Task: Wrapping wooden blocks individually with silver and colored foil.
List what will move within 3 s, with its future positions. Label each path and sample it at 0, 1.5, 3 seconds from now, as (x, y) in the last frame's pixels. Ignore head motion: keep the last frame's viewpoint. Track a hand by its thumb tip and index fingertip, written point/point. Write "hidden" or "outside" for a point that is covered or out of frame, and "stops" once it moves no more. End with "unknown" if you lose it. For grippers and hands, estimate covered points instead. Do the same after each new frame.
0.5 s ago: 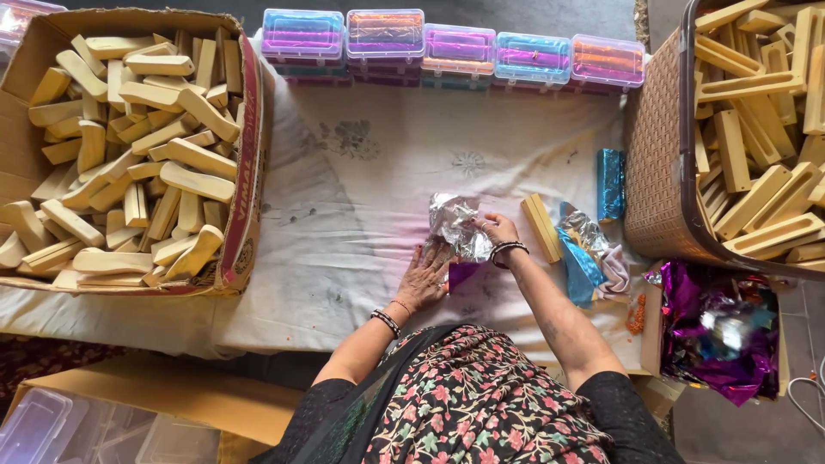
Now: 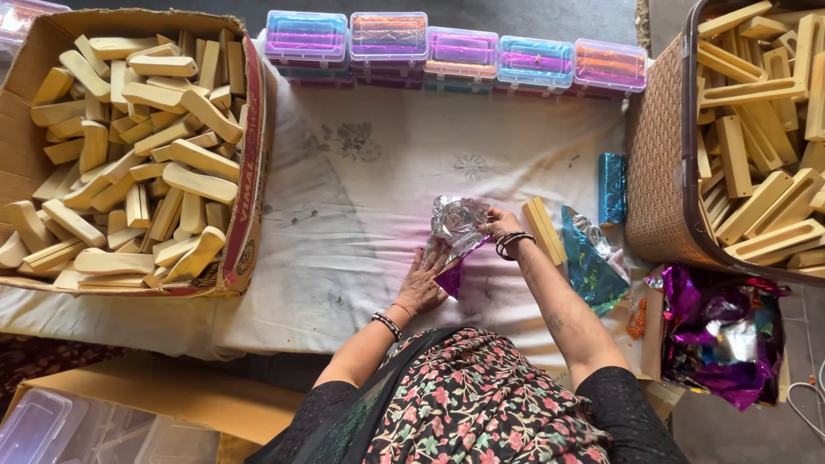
right hand: (477, 227)/(477, 217) (464, 297)/(469, 261) (467, 294)/(474, 266)

